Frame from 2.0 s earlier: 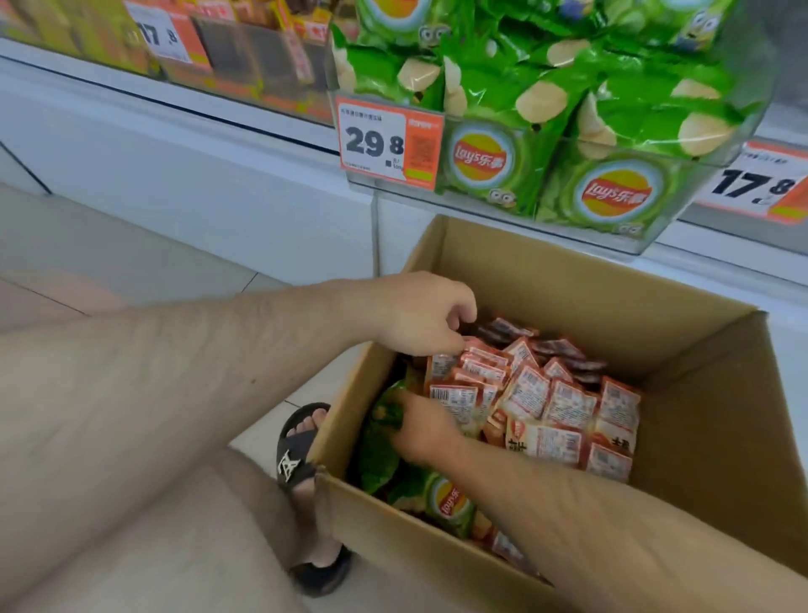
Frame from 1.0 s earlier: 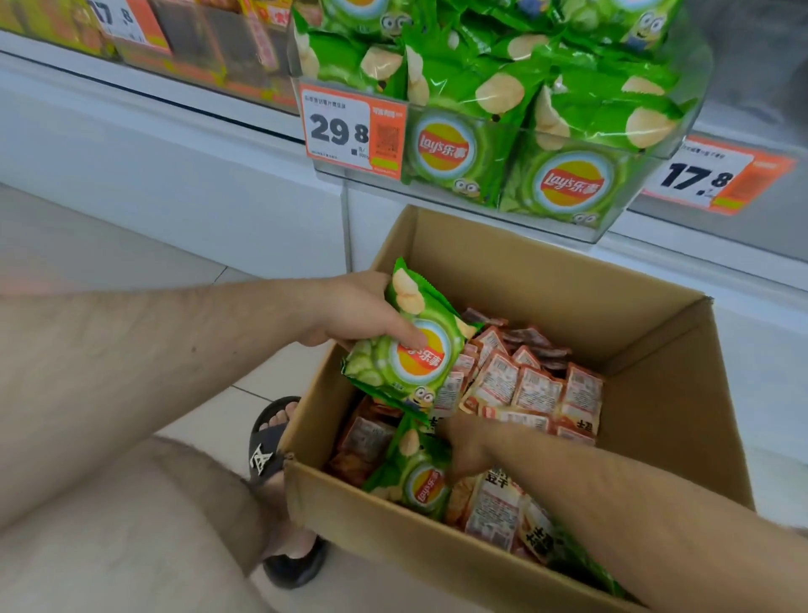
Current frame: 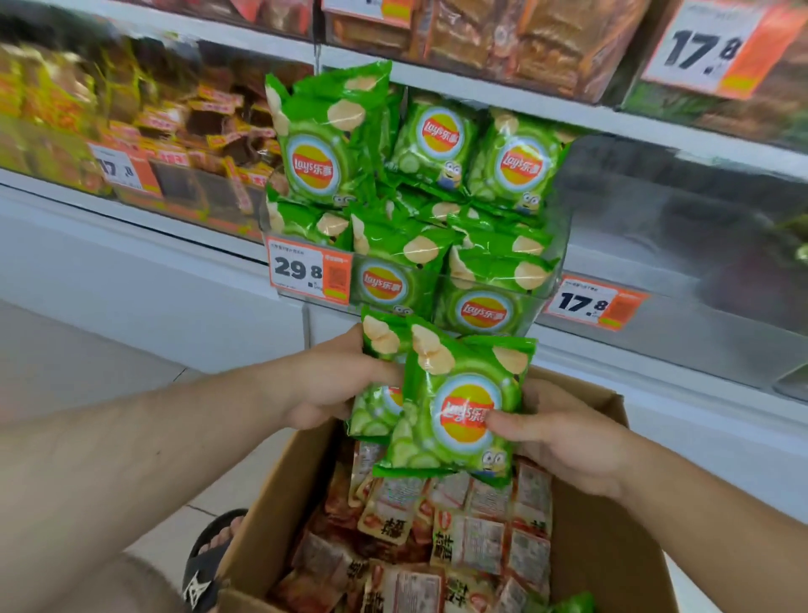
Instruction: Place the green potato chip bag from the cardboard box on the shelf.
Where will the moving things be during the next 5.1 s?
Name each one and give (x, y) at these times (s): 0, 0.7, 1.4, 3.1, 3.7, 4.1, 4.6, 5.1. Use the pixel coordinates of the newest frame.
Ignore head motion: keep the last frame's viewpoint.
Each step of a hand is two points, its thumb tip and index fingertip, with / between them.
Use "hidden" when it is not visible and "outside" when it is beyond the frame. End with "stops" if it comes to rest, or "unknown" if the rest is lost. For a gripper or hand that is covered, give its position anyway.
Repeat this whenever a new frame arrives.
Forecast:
green Lay's chip bag: (381, 377) (405, 234) (428, 97) hidden (490, 134) stops
green Lay's chip bag: (462, 404) (487, 258) (426, 163) (416, 176) stops
green Lay's chip bag: (571, 604) hidden hidden outside (480, 418) (501, 360) (550, 181) (527, 178)
left hand: (415, 386)/(423, 346) (491, 218)/(464, 208) (390, 232)/(387, 208) (462, 493)/(478, 477) (467, 455)/(476, 395) (499, 390)/(502, 351) (424, 258)/(421, 231) (344, 219)/(292, 171)
right hand: (487, 430)/(453, 397) (497, 263)/(482, 223) (412, 160)/(499, 119) outside/(527, 591) (520, 341)/(508, 405) (518, 368)/(507, 339) (561, 148)/(572, 169) (523, 175)/(551, 203)

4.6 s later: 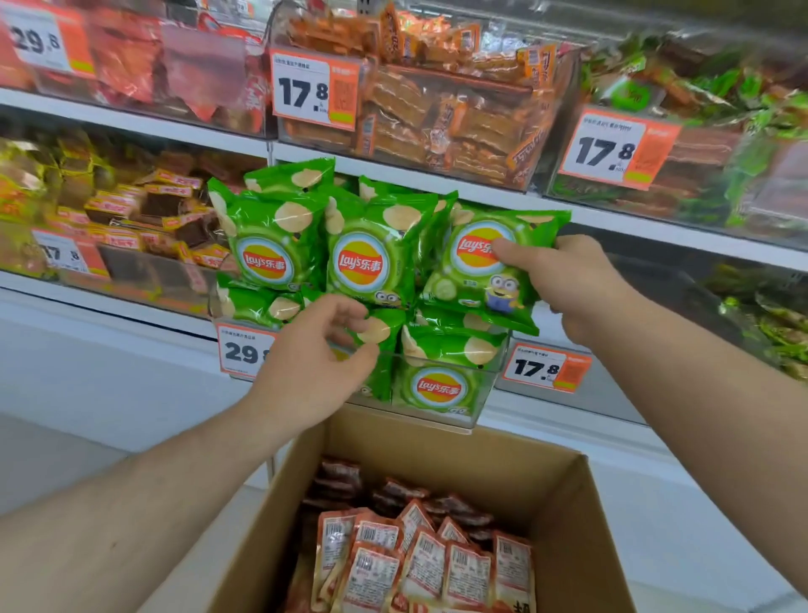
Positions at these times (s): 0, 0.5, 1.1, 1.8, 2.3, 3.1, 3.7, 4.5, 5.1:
green Lay's chip bag: (370, 253) (370, 253) (375, 248) (390, 244) (390, 243) (386, 238) (394, 231) stops
green Lay's chip bag: (490, 263) (473, 256) (475, 238) (472, 245) stops
green Lay's chip bag: (269, 245) (269, 245) (284, 227) (307, 230) (328, 214) (340, 216) (326, 212) (315, 213) (315, 213)
clear plastic bin of chip bags: (372, 377) (372, 377) (372, 377) (372, 377) (372, 377) (372, 377) (372, 377) (375, 324) (375, 327)
left hand: (375, 341)/(370, 317) (295, 306)/(244, 259) (364, 264)/(274, 195) (367, 263)/(303, 200) (365, 249)/(329, 173) (327, 221)/(344, 179) (343, 251)/(333, 199) (329, 310)/(318, 296) (320, 314)/(327, 296)
right hand: (496, 236)/(508, 252) (467, 254)/(496, 278) (366, 326)/(403, 210) (378, 318)/(410, 213) (378, 314)/(410, 212) (377, 308)/(410, 207) (419, 375)/(445, 325) (459, 365)/(468, 330) (457, 363)/(470, 331)

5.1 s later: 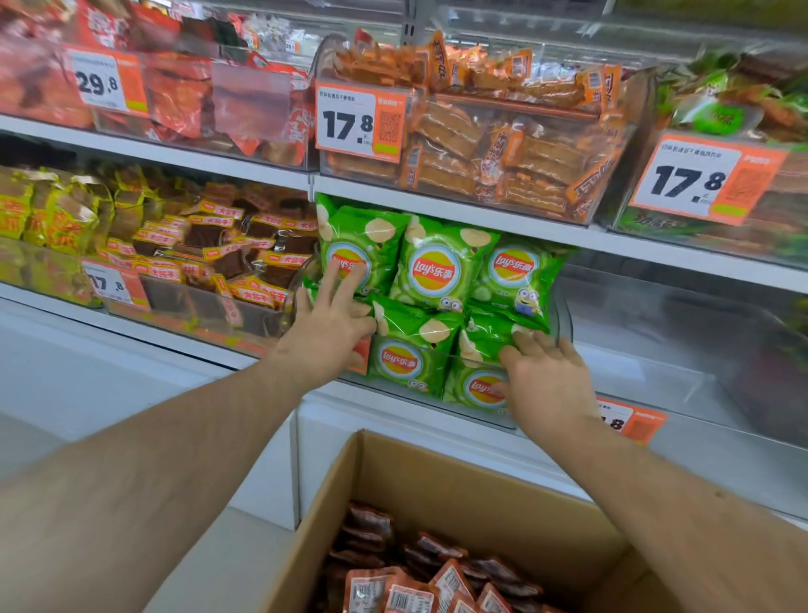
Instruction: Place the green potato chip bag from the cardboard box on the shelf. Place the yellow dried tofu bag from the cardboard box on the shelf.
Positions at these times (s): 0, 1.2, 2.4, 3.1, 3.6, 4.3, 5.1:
clear plastic bin with 17.8 price tag: (688, 373) (688, 373) (725, 422) (691, 425) stops
left hand: (355, 352)/(363, 332) (421, 320)/(428, 247) (540, 441)/(576, 417) (548, 547)/(570, 504) (466, 598)/(475, 579) outside outside/(437, 596)
right hand: (504, 412)/(519, 376) (426, 347)/(442, 271) (675, 474)/(699, 432) (578, 603)/(575, 557) outside outside outside

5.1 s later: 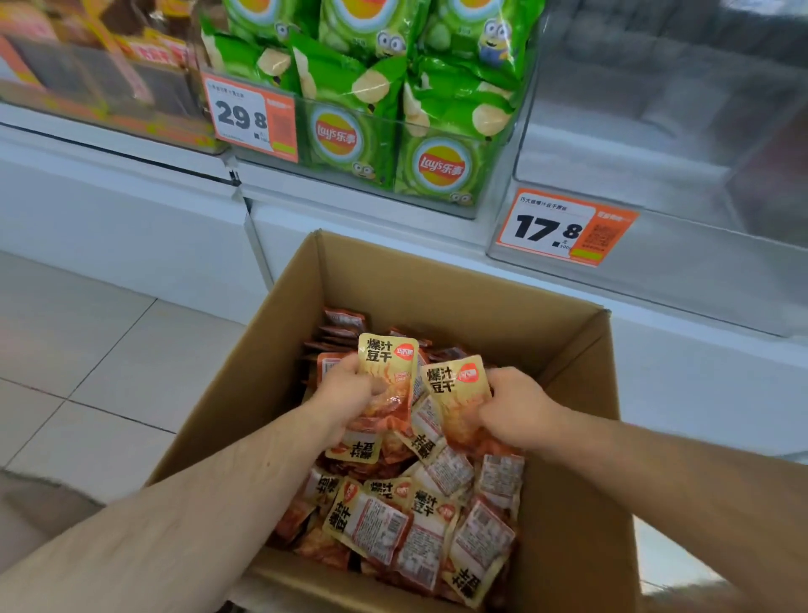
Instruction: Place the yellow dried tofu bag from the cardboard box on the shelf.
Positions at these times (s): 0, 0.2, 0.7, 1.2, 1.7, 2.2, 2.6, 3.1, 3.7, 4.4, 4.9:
yellow dried tofu bags: (386, 379) (472, 368) (533, 284) (666, 92) (559, 114) (553, 106) stops
yellow dried tofu bags: hidden hidden hidden hidden hidden hidden hidden hidden (470, 420) (440, 421) (398, 422)
left hand: (386, 388)/(392, 366) (431, 376)/(452, 351) (550, 258)/(522, 240) (548, 86)/(550, 59) (525, 124)/(543, 71) (523, 126)/(541, 66) (523, 123)/(537, 59) (527, 121)/(537, 53) (430, 290)/(447, 263) (435, 407)/(436, 406) (410, 416)/(410, 423)
right hand: (468, 410)/(464, 406) (476, 378)/(466, 356) (514, 295)/(516, 271) (655, 109)/(688, 106) (546, 122)/(562, 120) (561, 104)/(572, 111) (563, 96)/(573, 111) (562, 104)/(575, 122) (501, 265)/(507, 273) (477, 466)/(485, 454) (451, 454)/(462, 444)

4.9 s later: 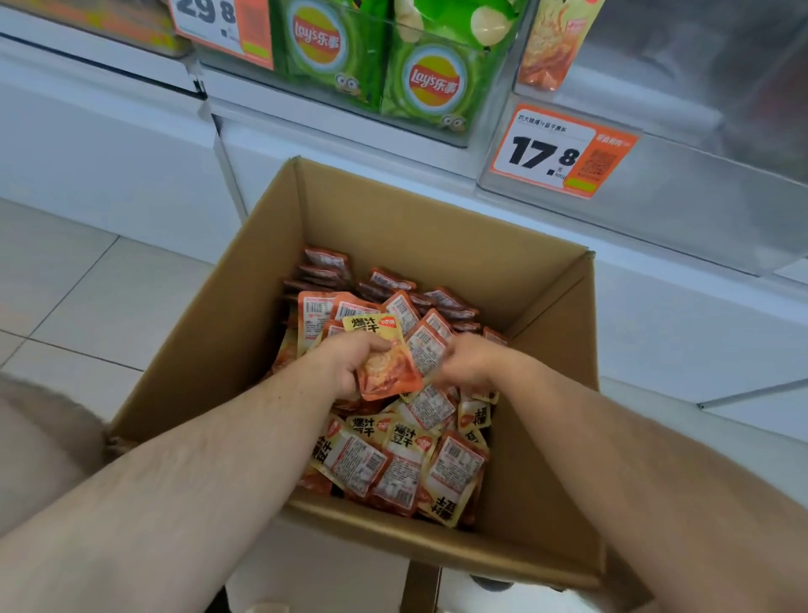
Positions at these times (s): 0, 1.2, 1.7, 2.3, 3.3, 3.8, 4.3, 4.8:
yellow dried tofu bags: (383, 355) (424, 299) (477, 246) (578, 164) (560, 26) (558, 26) (556, 37) (552, 34)
left hand: (393, 353)/(393, 359) (426, 271)/(453, 288) (482, 242)/(478, 217) (577, 134)/(569, 122) (528, 37)/outside stops
right hand: (433, 389)/(444, 380) (454, 342)/(449, 336) (476, 255)/(477, 235) (571, 171)/(568, 176) (547, 33)/(560, 38) (539, 38)/(540, 39) (549, 30)/(552, 45) outside/(571, 42)

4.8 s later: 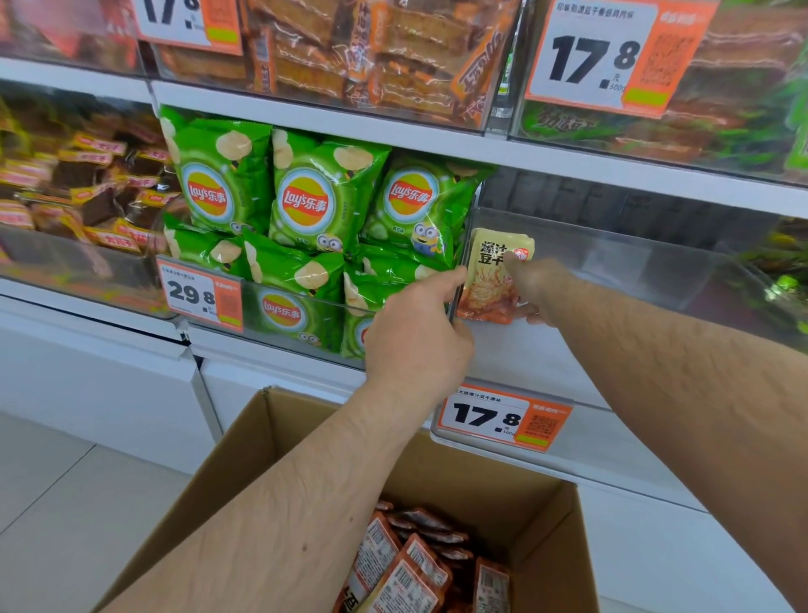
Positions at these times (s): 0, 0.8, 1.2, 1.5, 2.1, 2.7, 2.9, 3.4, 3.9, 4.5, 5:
yellow dried tofu bags: (492, 278) (484, 330) stops
yellow dried tofu bags: hidden hidden (357, 595) (349, 584) (352, 610) (321, 594) (316, 597) (378, 595) (422, 530) (551, 310) (488, 338)
left hand: (458, 318)/(468, 260) (415, 344)/(407, 314) (360, 493)/(365, 470) (340, 530)/(345, 513) (359, 566)/(368, 586) (325, 575)/(323, 548) (322, 571)/(315, 546) (382, 517)/(411, 538) (438, 494)/(433, 431) (473, 311)/(459, 283) (455, 326)/(466, 288)
right hand: (506, 250)/(510, 281) (516, 269)/(521, 289) (392, 527)/(403, 538) outside/(426, 574) outside (413, 597)/(424, 553) (411, 598)/(423, 592) outside/(399, 603) (426, 511)/(423, 491) (550, 304)/(570, 308) (485, 333)/(496, 329)

